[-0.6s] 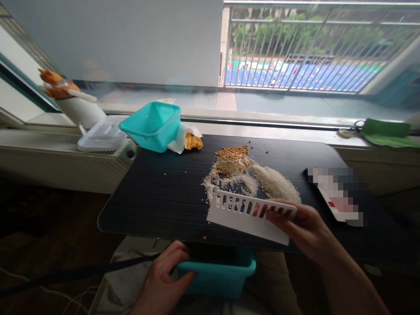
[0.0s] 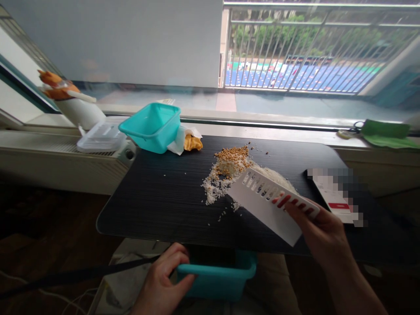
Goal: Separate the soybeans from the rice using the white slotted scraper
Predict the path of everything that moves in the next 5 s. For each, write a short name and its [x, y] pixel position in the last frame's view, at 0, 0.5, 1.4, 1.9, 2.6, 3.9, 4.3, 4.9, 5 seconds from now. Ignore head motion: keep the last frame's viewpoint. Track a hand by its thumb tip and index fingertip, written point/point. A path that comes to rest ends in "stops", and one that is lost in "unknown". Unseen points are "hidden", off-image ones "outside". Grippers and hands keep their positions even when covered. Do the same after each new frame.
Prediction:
white slotted scraper: [272, 204] [247, 190] [237, 197] [241, 221] [231, 221] [267, 179] [262, 187] [283, 199] [287, 206]
teal plastic tub: [217, 275] [217, 274] [217, 274] [217, 273] [215, 275] hidden hidden [236, 276] [236, 277]
mixed rice and soybeans: [228, 175] [227, 173] [229, 173] [228, 177] [233, 176] [231, 167] [232, 169] stops
right hand: [282, 201]/[278, 198] [260, 187]/[254, 186] [249, 196]/[242, 193] [257, 218]/[248, 214] [245, 227]/[238, 219] [276, 184]/[270, 178] [275, 194]/[266, 189] [297, 206]/[289, 201] [302, 213]/[293, 207]

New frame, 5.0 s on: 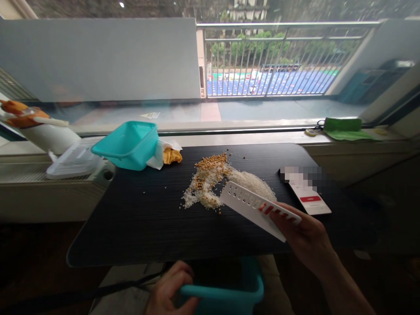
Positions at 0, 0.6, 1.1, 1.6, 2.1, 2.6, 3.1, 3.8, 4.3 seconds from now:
white slotted scraper: [258, 208] [238, 243] [249, 203] [250, 209] [252, 214] [251, 220] [244, 231] [239, 205] [256, 218]
left hand: [191, 291]/[192, 299] [184, 293]/[184, 301] stops
right hand: [269, 213]/[264, 208] [255, 241]/[244, 245] [260, 207]/[255, 203] [262, 213]/[256, 211] [265, 217]/[259, 215] [266, 221]/[259, 218] [261, 228]/[252, 229] [249, 205]/[244, 205] [268, 215]/[263, 214]

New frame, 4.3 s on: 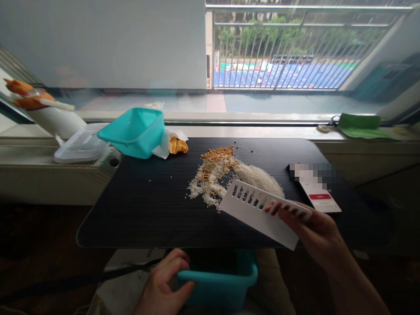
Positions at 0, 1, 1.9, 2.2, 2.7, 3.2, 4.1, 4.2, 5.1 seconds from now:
white slotted scraper: [264, 212] [265, 194] [255, 195] [249, 191] [252, 197] [250, 199] [245, 195] [244, 199] [242, 201]
right hand: [278, 210]/[271, 208] [277, 193]/[274, 190] [270, 191]/[265, 190] [262, 186]/[257, 187] [267, 188]/[261, 191] [264, 189]/[259, 192] [259, 184]/[255, 184] [259, 186]/[254, 186] [255, 190]/[251, 190]

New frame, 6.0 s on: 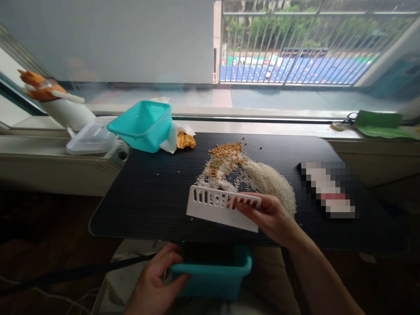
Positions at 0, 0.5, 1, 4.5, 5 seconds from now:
white slotted scraper: [223, 208] [232, 232] [223, 231] [265, 193] [263, 194]
teal plastic tub: [212, 271] [205, 265] [209, 267] [227, 265] [224, 269]
left hand: [185, 267]/[184, 272] [178, 264]/[177, 271] [178, 276]/[182, 279] [206, 274]/[198, 281] [201, 276]/[200, 286]
right hand: [236, 204]/[227, 205] [250, 236]/[239, 234] [238, 239]/[227, 234] [281, 201]/[273, 199] [280, 201]/[273, 198]

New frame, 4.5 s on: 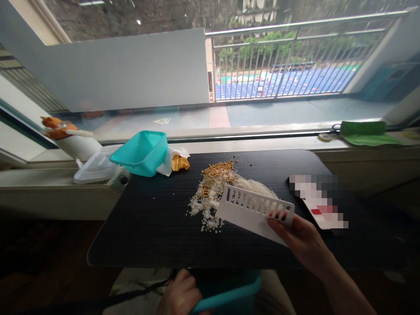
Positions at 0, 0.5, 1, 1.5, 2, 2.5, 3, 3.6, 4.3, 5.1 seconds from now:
white slotted scraper: [255, 212] [253, 213] [248, 224] [222, 232] [261, 209] [240, 208] [240, 205] [245, 206] [217, 248] [252, 194]
teal plastic tub: [225, 292] [221, 297] [218, 298] [218, 299] [221, 296] [222, 298] [221, 297] [219, 297] [207, 299] [221, 297]
left hand: [203, 304]/[195, 312] [197, 307]/outside [194, 309]/outside [197, 306]/outside [195, 305]/outside [198, 305]/outside [197, 306]/outside [195, 304]/outside [184, 302]/outside [195, 303]/outside
right hand: [269, 220]/[264, 217] [267, 220]/[263, 216] [265, 229]/[261, 227] [239, 246]/[231, 241] [269, 223]/[266, 218] [253, 222]/[249, 224] [254, 219]/[249, 217] [257, 218]/[252, 216] [235, 246]/[231, 254] [262, 208]/[259, 205]

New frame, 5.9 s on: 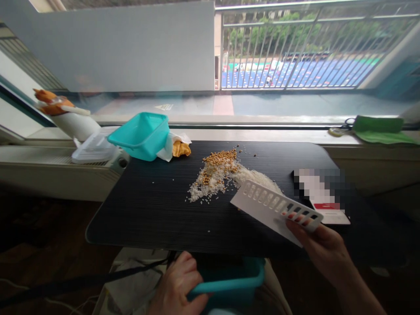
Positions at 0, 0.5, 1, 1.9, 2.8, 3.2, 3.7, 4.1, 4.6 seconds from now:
white slotted scraper: [275, 210] [261, 191] [257, 199] [244, 226] [263, 197] [257, 186] [254, 181] [258, 193] [264, 195]
right hand: [287, 225]/[284, 218] [270, 203]/[267, 200] [270, 209]/[267, 207] [259, 235]/[252, 231] [268, 211]/[266, 208] [265, 199]/[262, 196] [262, 192]/[259, 188] [267, 205]/[263, 201] [273, 205]/[270, 198]

